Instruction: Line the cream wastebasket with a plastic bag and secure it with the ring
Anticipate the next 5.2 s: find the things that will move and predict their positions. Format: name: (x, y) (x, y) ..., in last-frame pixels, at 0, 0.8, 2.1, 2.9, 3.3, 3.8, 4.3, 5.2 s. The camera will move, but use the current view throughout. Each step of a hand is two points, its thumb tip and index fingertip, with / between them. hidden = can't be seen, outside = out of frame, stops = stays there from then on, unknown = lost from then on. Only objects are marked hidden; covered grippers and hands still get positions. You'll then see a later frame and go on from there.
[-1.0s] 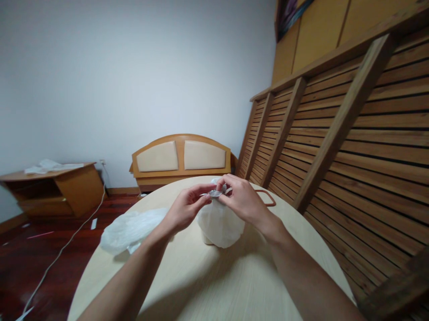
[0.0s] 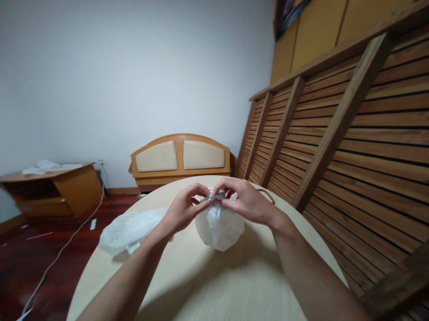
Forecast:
white plastic bag: (220, 224) (222, 221) (253, 196) (242, 222) (242, 222) (248, 215) (239, 194) (249, 191)
cream wastebasket: (212, 234) (212, 234) (215, 220) (216, 221) (216, 221) (216, 221) (216, 218) (207, 202)
left hand: (214, 202)/(210, 197) (214, 197)/(216, 196) (211, 208)/(220, 195) (219, 214)/(226, 210) (220, 215)/(227, 210) (218, 214)/(218, 212) (215, 211)/(215, 213) (198, 198)/(203, 197)
right hand: (215, 199)/(212, 197) (220, 194)/(213, 191) (271, 172)/(264, 169) (230, 213)/(223, 181) (230, 219)/(221, 188) (237, 202)/(226, 200) (242, 181)/(233, 177) (253, 172)/(247, 165)

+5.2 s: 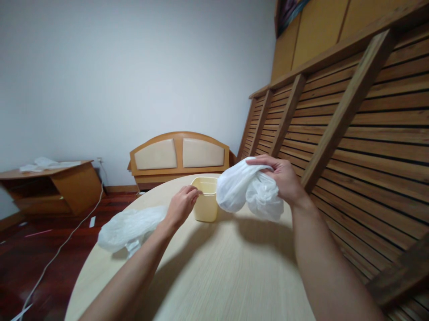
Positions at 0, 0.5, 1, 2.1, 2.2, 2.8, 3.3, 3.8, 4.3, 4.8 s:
white plastic bag: (248, 188) (247, 210) (231, 221) (225, 230) (225, 231) (225, 228) (223, 234) (225, 238) (226, 238) (227, 235)
left hand: (197, 196)/(202, 195) (202, 198)/(206, 185) (221, 229)/(213, 194) (204, 245)/(209, 227) (201, 244)/(205, 227) (213, 247)/(216, 224) (214, 242)/(211, 244) (216, 244)/(219, 238) (210, 241)/(216, 238) (222, 246)/(225, 227)
right hand: (252, 169)/(246, 163) (239, 185)/(230, 182) (224, 200)/(210, 201) (244, 239)/(227, 220) (255, 236)/(234, 220) (238, 248)/(232, 206) (220, 252)/(216, 221) (221, 256)/(220, 238) (224, 258)/(214, 222) (223, 246)/(217, 230)

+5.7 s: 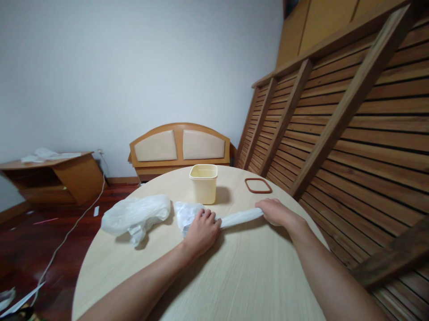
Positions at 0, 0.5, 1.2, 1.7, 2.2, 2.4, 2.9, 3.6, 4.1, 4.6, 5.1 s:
white plastic bag: (225, 221) (232, 220) (229, 218) (226, 219) (220, 210) (219, 210) (219, 214) (201, 210) (213, 199) (214, 212) (212, 215)
left hand: (219, 227)/(218, 225) (228, 232)/(227, 210) (220, 225)/(224, 222) (225, 222)/(219, 230) (215, 212)/(210, 224) (214, 217)/(213, 220) (224, 219)/(229, 212) (207, 196)/(209, 192) (208, 207)/(213, 188) (207, 220)/(218, 195) (212, 226)/(218, 199)
right hand: (265, 213)/(259, 217) (237, 240)/(226, 208) (242, 222)/(235, 220) (231, 231)/(234, 223) (238, 213)/(240, 216) (240, 212)/(244, 215) (230, 220)/(240, 218) (227, 206)/(223, 199) (227, 211)/(218, 208) (223, 220)/(215, 219) (225, 217)/(216, 219)

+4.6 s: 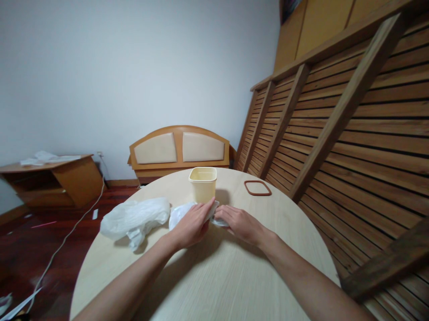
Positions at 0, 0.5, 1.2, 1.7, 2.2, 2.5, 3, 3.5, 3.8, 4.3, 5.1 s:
white plastic bag: (212, 215) (211, 218) (209, 220) (207, 218) (207, 217) (209, 216) (206, 206) (206, 215) (206, 214) (207, 213) (207, 219)
left hand: (205, 223)/(216, 198) (211, 230)/(217, 202) (211, 227)/(216, 207) (212, 223)/(213, 211) (213, 218)/(216, 216) (211, 219)/(218, 212) (209, 213)/(210, 203) (209, 216)/(209, 214) (210, 216)/(207, 212) (211, 217)/(209, 211) (209, 219)/(215, 213)
right hand: (222, 223)/(214, 223) (223, 220)/(214, 223) (216, 225)/(209, 218) (215, 214)/(211, 212) (217, 209)/(218, 206) (218, 206)/(219, 200) (213, 216)/(225, 191) (217, 215)/(212, 207) (217, 214)/(213, 212) (218, 215)/(216, 213) (218, 217)/(210, 215)

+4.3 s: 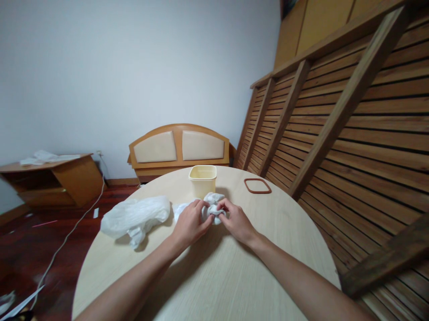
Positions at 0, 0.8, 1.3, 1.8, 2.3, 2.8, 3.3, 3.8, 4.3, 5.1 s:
white plastic bag: (207, 210) (207, 217) (207, 216) (207, 219) stops
left hand: (211, 215)/(209, 209) (210, 217)/(215, 211) (209, 213)/(215, 211) (209, 210)/(213, 206) (210, 215)/(218, 209) (214, 207)/(214, 199) (215, 212)/(216, 204) (215, 213)/(217, 208) (212, 214)/(210, 211) (213, 219)/(212, 215)
right hand: (218, 213)/(216, 211) (218, 214)/(210, 213) (219, 209)/(213, 207) (217, 207)/(218, 202) (218, 208)/(220, 208) (217, 206)/(216, 205) (217, 210)/(215, 208) (216, 214)/(212, 212) stops

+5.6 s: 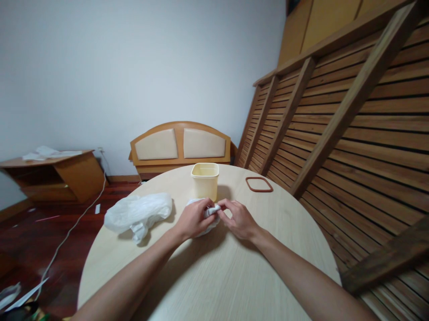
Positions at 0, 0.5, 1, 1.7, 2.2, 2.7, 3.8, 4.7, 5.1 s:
white plastic bag: (208, 217) (211, 218) (214, 215) (212, 218) (211, 219) (218, 217) (219, 218) (254, 204) (278, 204)
left hand: (215, 215)/(214, 212) (214, 215)/(213, 215) (221, 219)/(220, 203) (216, 217)/(218, 209) (210, 206)/(209, 200) (219, 216)/(216, 201) (213, 229)/(214, 203) (217, 227)/(219, 215) (217, 228)/(218, 218)
right hand: (218, 211)/(216, 210) (220, 211)/(218, 212) (224, 205)/(224, 204) (230, 204)/(224, 203) (220, 219)/(215, 206) (220, 226)/(214, 202) (214, 236)/(214, 200) (245, 206)/(245, 194) (262, 197)/(266, 188)

